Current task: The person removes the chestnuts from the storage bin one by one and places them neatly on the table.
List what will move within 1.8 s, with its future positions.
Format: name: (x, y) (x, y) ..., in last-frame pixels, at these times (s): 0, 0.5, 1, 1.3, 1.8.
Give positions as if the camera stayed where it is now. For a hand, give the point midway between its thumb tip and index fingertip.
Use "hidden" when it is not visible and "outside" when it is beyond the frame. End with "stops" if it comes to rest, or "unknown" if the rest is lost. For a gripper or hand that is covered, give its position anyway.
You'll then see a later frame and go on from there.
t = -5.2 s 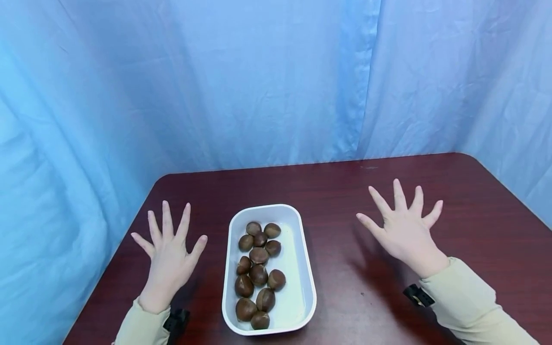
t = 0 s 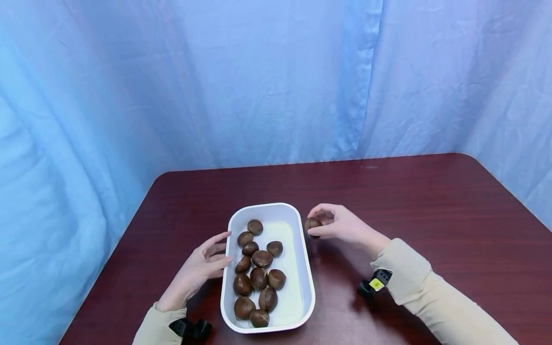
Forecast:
brown chestnut: (313, 226) (343, 224) (349, 222) stops
right hand: (312, 225) (341, 222) (346, 219) stops

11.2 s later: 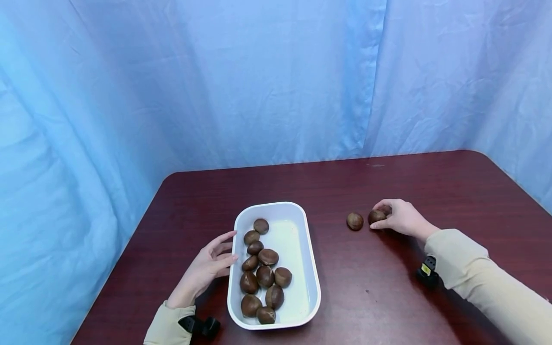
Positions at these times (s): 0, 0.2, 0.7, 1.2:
right hand: (374, 219) (376, 219) (379, 208) (345, 210)

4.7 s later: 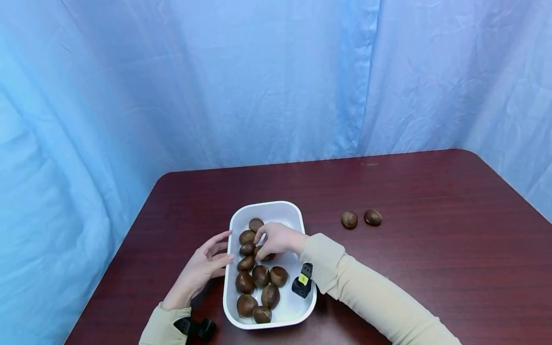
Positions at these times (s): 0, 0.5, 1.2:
brown chestnut: (264, 253) (257, 242) (254, 228)
right hand: (261, 251) (255, 244) (250, 234)

